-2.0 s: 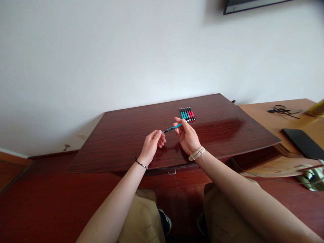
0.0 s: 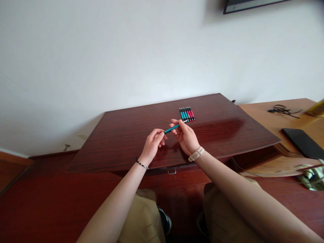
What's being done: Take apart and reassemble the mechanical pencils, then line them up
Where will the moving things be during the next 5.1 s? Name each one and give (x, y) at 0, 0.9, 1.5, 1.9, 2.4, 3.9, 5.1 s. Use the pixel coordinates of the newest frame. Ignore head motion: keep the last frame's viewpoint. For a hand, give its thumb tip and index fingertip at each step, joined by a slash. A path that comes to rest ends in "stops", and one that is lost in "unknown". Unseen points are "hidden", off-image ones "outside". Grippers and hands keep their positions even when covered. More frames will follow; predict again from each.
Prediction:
teal mechanical pencil: (173, 128) (169, 132) (159, 132) (162, 132) (163, 132) (169, 133) (171, 133)
left hand: (165, 133)/(165, 135) (168, 134)/(168, 135) (161, 134)/(162, 133) (163, 134)/(163, 134) (163, 133)/(164, 132) (170, 135)/(171, 135) (172, 135)/(173, 136)
right hand: (180, 121)/(173, 122) (167, 130)/(162, 128) (184, 123)/(184, 112) (182, 126)/(181, 123) (182, 127)/(180, 126) (179, 118)/(178, 120) (175, 123)/(177, 124)

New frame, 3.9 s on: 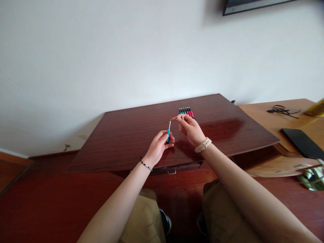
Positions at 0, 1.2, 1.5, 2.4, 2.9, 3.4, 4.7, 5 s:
black pencil grip with metal tip: hidden hidden (181, 126) (182, 119) (180, 119) (176, 125) (176, 129) (173, 127)
left hand: (170, 135)/(171, 135) (172, 135)/(172, 136) (171, 135)/(172, 135) (171, 136)/(172, 136) (171, 136)/(173, 136) (172, 136)/(173, 136) (163, 132)/(163, 131) (157, 130)/(155, 129)
right hand: (178, 118)/(178, 120) (175, 123)/(176, 125) (172, 127)/(173, 127) (185, 115)/(186, 113) (184, 116)/(186, 113) (178, 122)/(180, 119) (175, 124)/(180, 132) (175, 126)/(177, 126)

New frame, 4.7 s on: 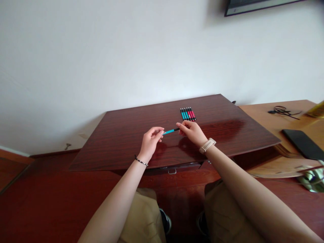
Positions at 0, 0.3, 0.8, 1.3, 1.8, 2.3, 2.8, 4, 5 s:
teal mechanical pencil: (169, 132) (167, 128) (167, 129) (166, 129) (166, 128) (168, 126) (168, 126) (169, 127) (173, 125)
black pencil grip with metal tip: (177, 129) (174, 126) (175, 128) (173, 129) (173, 127) (175, 125) (176, 125) (177, 126) (172, 117)
left hand: (164, 132)/(164, 131) (158, 130)/(156, 128) (157, 128)/(153, 127) (155, 128)/(152, 127) (154, 127)/(152, 127) (156, 128)/(155, 131) (156, 128)/(156, 130) (156, 128)/(155, 129) (175, 143)/(179, 137)
right hand: (177, 124)/(182, 132) (177, 126)/(178, 126) (177, 123)/(181, 133) (175, 127)/(175, 127) (175, 128)/(175, 127) (177, 126)/(178, 124) (179, 123)/(180, 128) (179, 120)/(180, 132) (173, 122)/(170, 130)

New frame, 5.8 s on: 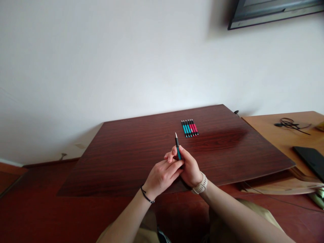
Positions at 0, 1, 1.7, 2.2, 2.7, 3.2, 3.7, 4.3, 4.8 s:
teal mechanical pencil: (178, 150) (175, 140) (179, 127) (181, 128) stops
black pencil grip with metal tip: (177, 140) (173, 131) (178, 122) (180, 123) stops
left hand: (180, 169)/(183, 163) (177, 157)/(182, 144) (180, 135)/(183, 130) (182, 136)/(184, 130) (184, 136)/(185, 130) (177, 145)/(178, 136) (173, 162)/(173, 153) (177, 167)/(174, 154) (179, 170)/(178, 157)
right hand: (181, 147)/(175, 156) (185, 140)/(181, 138) (189, 138)/(185, 136) (186, 139)/(181, 138) (184, 141)/(179, 140) (175, 155)/(172, 148) (177, 164)/(170, 156) (183, 172)/(178, 158) (183, 172)/(177, 158)

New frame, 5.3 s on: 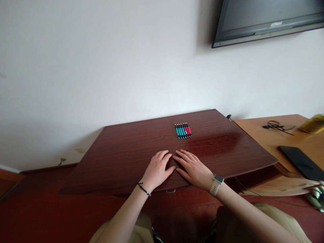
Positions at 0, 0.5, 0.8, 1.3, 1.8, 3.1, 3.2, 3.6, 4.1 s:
teal mechanical pencil: (177, 132) (177, 132) (177, 132) (176, 131) (161, 133) (115, 143) stops
black pencil grip with metal tip: (176, 127) (176, 127) (176, 127) (175, 125) (163, 129) (117, 138) stops
left hand: (173, 166)/(173, 155) (175, 152)/(178, 139) (179, 140)/(178, 130) (179, 139)/(177, 131) (157, 137)/(159, 134) (116, 145)/(114, 146) (116, 145)/(115, 146) (117, 145)/(115, 145) (111, 143)/(111, 146)

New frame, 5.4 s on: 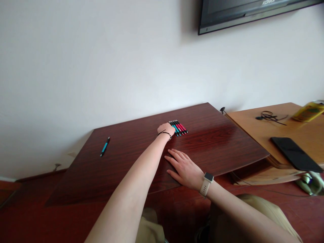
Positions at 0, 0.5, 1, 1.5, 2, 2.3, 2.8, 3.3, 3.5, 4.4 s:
teal mechanical pencil: (172, 129) (122, 136) (110, 144) (108, 148) (109, 146) (109, 146) stops
left hand: (172, 128)/(169, 129) (125, 138)/(121, 140) (111, 146)/(107, 147) (107, 144)/(101, 144) (109, 149)/(105, 150) (110, 147)/(106, 149) (110, 145)/(106, 147) (113, 144)/(108, 144) (111, 145)/(108, 146) (108, 145)/(107, 146)

